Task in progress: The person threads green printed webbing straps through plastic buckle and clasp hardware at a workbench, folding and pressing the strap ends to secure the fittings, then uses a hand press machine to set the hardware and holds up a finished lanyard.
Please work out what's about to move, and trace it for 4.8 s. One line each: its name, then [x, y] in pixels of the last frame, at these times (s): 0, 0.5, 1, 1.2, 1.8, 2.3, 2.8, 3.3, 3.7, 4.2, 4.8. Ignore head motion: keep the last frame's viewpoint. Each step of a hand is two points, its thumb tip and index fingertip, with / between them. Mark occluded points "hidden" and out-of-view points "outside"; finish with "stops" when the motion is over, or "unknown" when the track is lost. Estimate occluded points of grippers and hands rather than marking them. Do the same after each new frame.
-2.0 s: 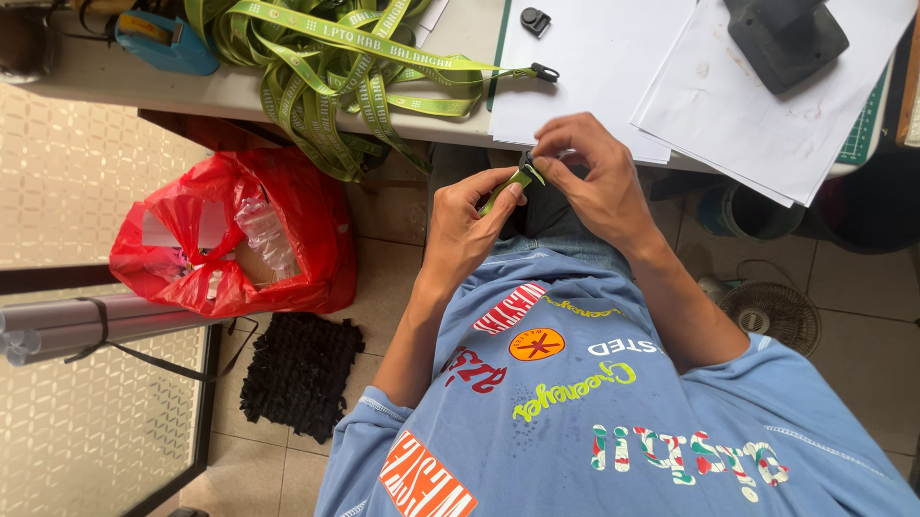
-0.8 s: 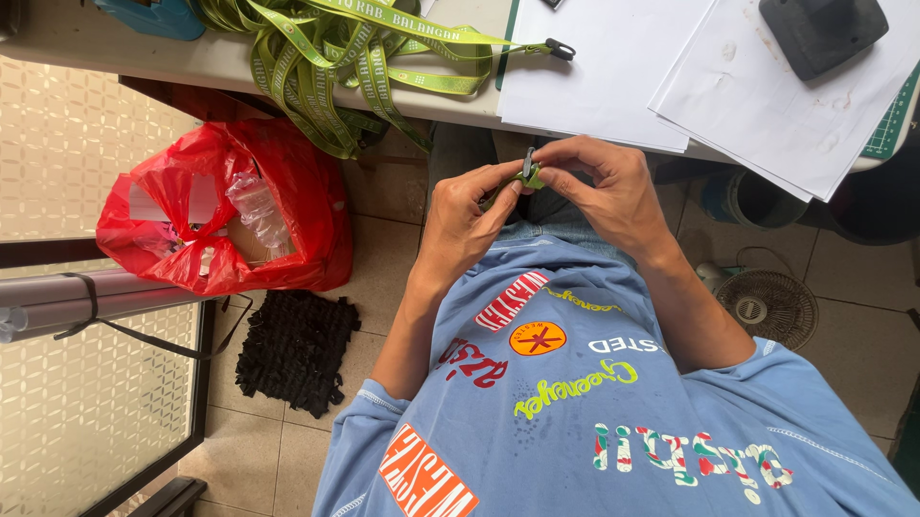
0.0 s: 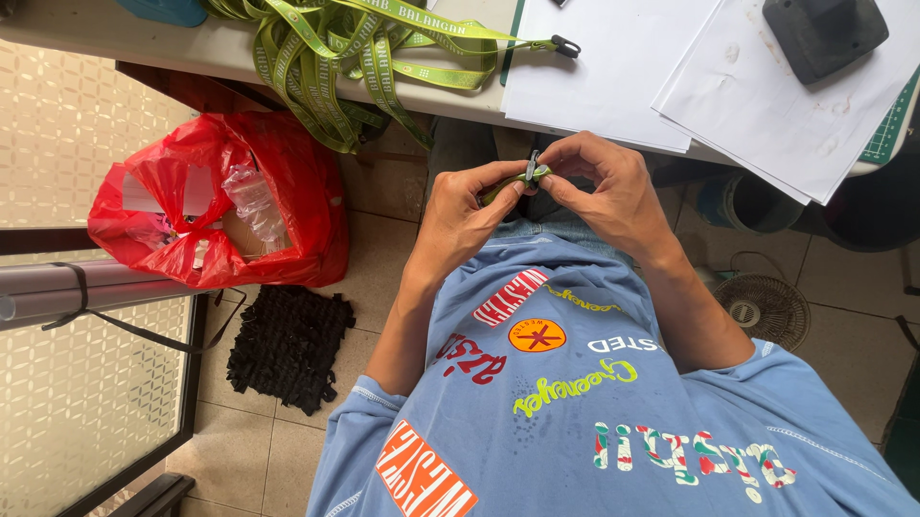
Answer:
left hand: [523, 184]/[531, 161] [518, 186]/[531, 157] [519, 182]/[525, 169] [522, 181]/[528, 173] [524, 182]/[526, 174] [527, 188]/[527, 177] [520, 186]/[523, 171] [518, 185]/[528, 174] [530, 197]/[535, 177] stops

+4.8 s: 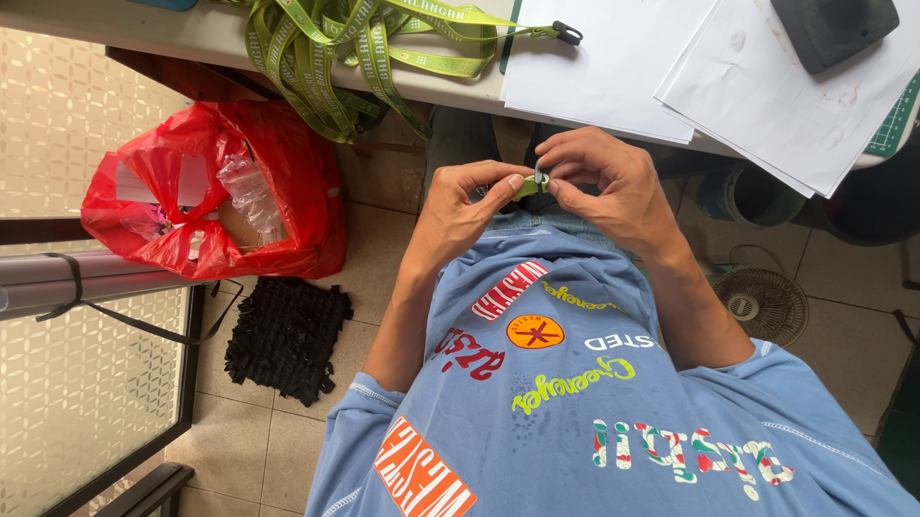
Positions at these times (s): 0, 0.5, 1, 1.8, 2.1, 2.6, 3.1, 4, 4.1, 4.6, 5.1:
left hand: [520, 180]/[531, 175] [518, 172]/[525, 156] [514, 162]/[530, 140] [532, 187]/[542, 155] [531, 185]/[536, 150] [537, 197]/[537, 152] [541, 210]/[550, 166] [543, 219]/[552, 170] [539, 211]/[547, 164] [541, 210]/[548, 160] [538, 204]/[541, 155]
right hand: [554, 186]/[546, 163] [549, 185]/[544, 166] [556, 180]/[553, 168] [573, 164]/[556, 152] [565, 163]/[550, 150] [563, 169]/[552, 161] [556, 190]/[547, 186] [553, 195]/[545, 194] [555, 189]/[543, 190] [553, 175]/[546, 175] [551, 177]/[543, 174]

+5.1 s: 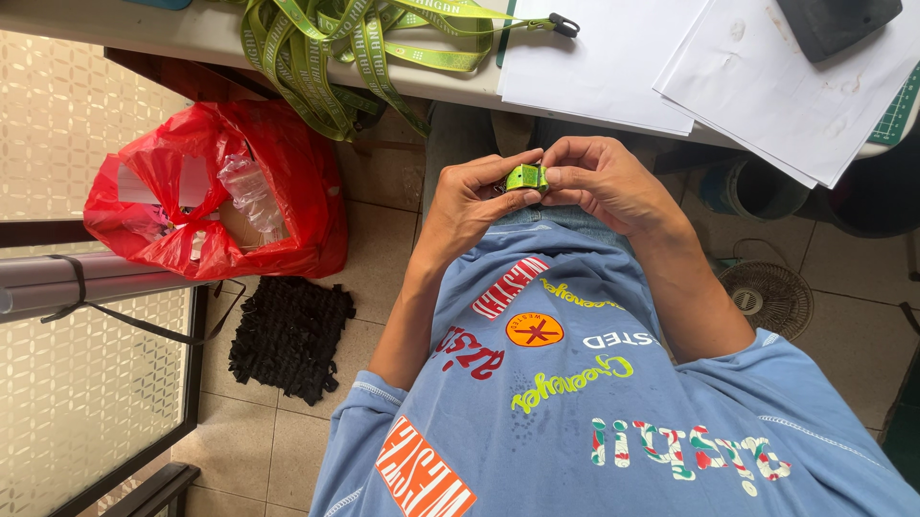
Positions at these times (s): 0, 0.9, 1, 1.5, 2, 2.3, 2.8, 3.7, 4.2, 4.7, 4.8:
left hand: [537, 200]/[539, 151] [539, 202]/[541, 152] [537, 197]/[539, 152] [537, 203]/[541, 158] [539, 200]/[543, 166] [536, 199]/[539, 155] [537, 198]/[539, 151] [523, 181]/[519, 134] [526, 175]/[524, 142] [503, 152]/[505, 135] [507, 154]/[500, 148]
right hand: [550, 173]/[542, 169] [546, 176]/[546, 175] [546, 176]/[546, 176] [549, 176]/[543, 171] [549, 170]/[542, 170] [553, 165]/[539, 163] [549, 172]/[546, 167] [532, 163]/[532, 152] [534, 157]/[538, 149] [542, 154]/[543, 144] [546, 151]/[547, 143]

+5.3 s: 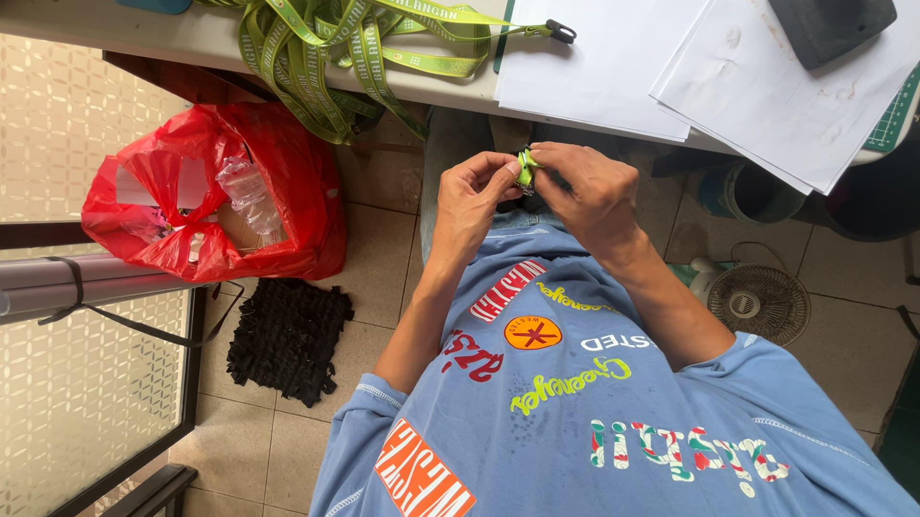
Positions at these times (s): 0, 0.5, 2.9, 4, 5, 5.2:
short green strap with black buckle and metal clasp: [525, 167] [517, 159] [525, 87] [534, 97] stops
left hand: [515, 164]/[523, 165] [513, 166]/[519, 159] [513, 96]/[514, 86] [526, 114]/[528, 102] [526, 117]/[531, 107] [527, 116]/[534, 107]

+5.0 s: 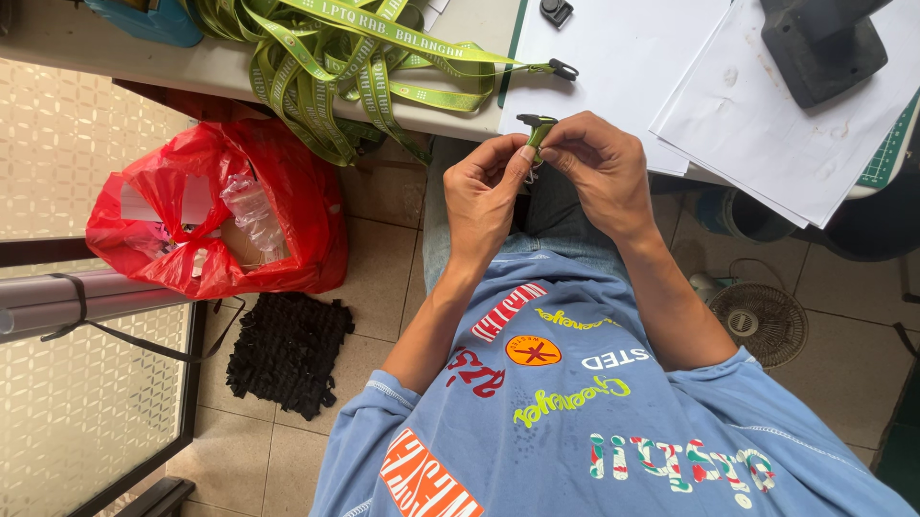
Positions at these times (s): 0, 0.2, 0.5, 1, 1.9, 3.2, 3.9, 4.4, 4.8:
short green strap with black buckle and metal clasp: [538, 135] [538, 135] [541, 131] [545, 129] [553, 141] [553, 183] hidden hidden hidden
left hand: [528, 151]/[533, 141] [530, 151]/[536, 141] [533, 147]/[534, 137] [536, 148]/[535, 139] [540, 161]/[540, 145] [544, 188]/[540, 182] [620, 200]/[612, 193] [551, 179]/[541, 161] [527, 226]/[528, 210]
right hand: [543, 155]/[545, 142] [544, 155]/[546, 142] [542, 152]/[548, 136] [545, 153]/[552, 139] [554, 158]/[560, 129] [573, 46]/[573, 25] [590, 232]/[592, 242] [312, 224]/[277, 197] [476, 223]/[460, 198]

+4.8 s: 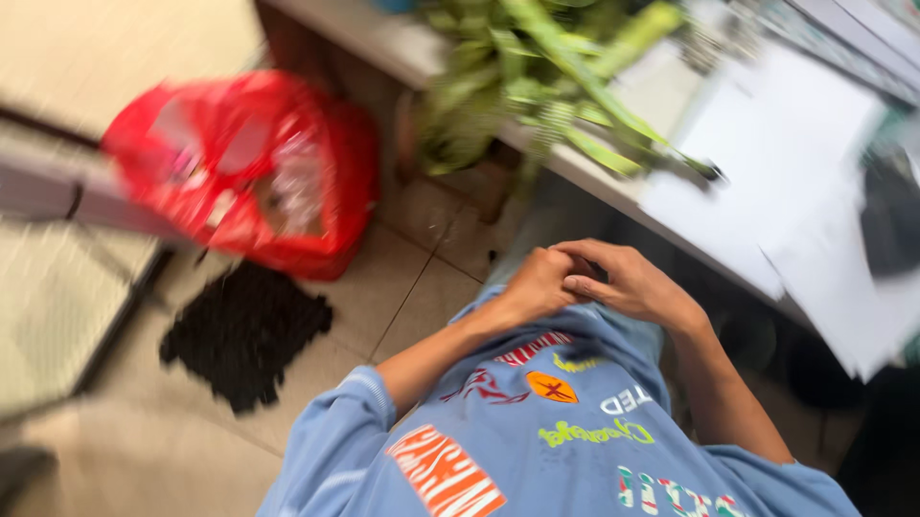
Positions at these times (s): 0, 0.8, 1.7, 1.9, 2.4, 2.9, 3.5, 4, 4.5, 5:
short green strap with black buckle and metal clasp: hidden [665, 234] [690, 205] [681, 190] [678, 208] [682, 266] [665, 280] [688, 256] [722, 218] [710, 214]
small metal rivet cap: [731, 96] [731, 96] [731, 96] [731, 96] [715, 137] [697, 254] [657, 271] hidden hidden hidden
left hand: [588, 297]/[592, 283] [651, 223]/[653, 220] [677, 214]/[675, 208] [665, 198]/[666, 191] [647, 202]/[661, 192] [659, 255]/[677, 261] [656, 280]/[676, 277] [660, 254]/[684, 243] [686, 208]/[692, 193] [668, 176]/[697, 165]
right hand: [565, 279]/[555, 251] [670, 246]/[671, 236] [713, 213]/[709, 189] [717, 135]/[720, 120] [721, 129]/[718, 125] [695, 261]/[681, 254] [657, 276]/[645, 274] [697, 249]/[673, 248] [730, 225]/[714, 220] [724, 214]/[705, 216]

